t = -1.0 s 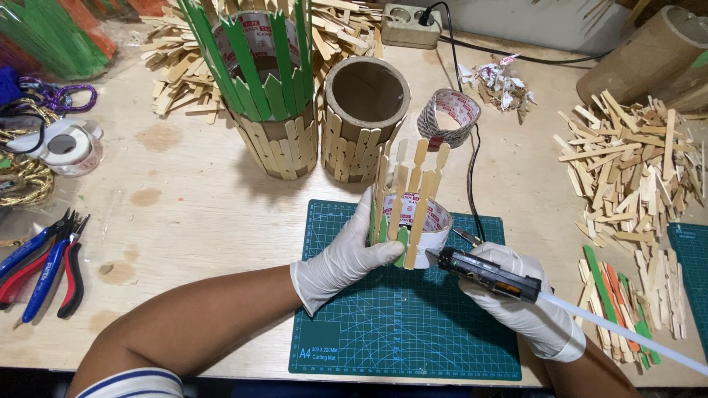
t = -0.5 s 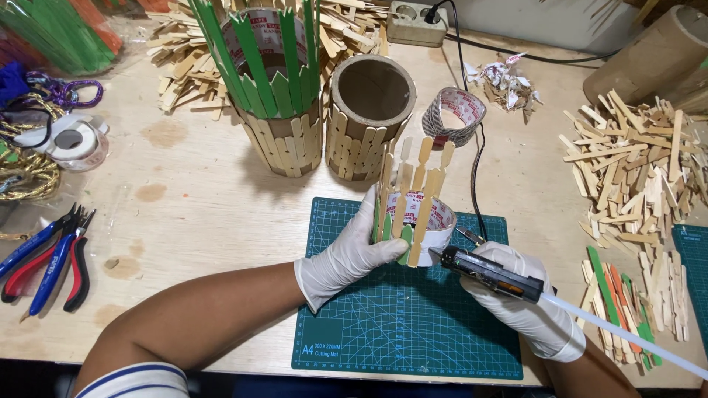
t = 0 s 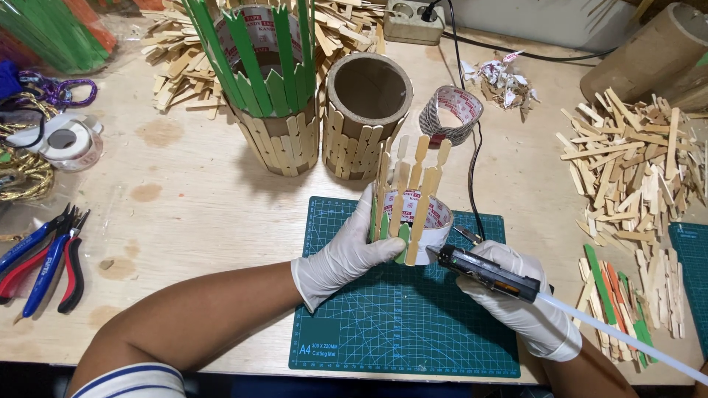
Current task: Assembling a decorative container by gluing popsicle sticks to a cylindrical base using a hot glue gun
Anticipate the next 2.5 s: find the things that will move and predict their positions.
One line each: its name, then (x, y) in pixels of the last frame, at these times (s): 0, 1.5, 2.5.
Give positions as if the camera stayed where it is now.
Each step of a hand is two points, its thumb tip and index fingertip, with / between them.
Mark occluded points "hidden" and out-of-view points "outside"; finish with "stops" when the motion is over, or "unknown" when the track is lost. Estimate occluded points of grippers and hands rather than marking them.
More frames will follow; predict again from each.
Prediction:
right hand: (455, 275)/(464, 268) (461, 270)/(466, 274) (480, 281)/(485, 287)

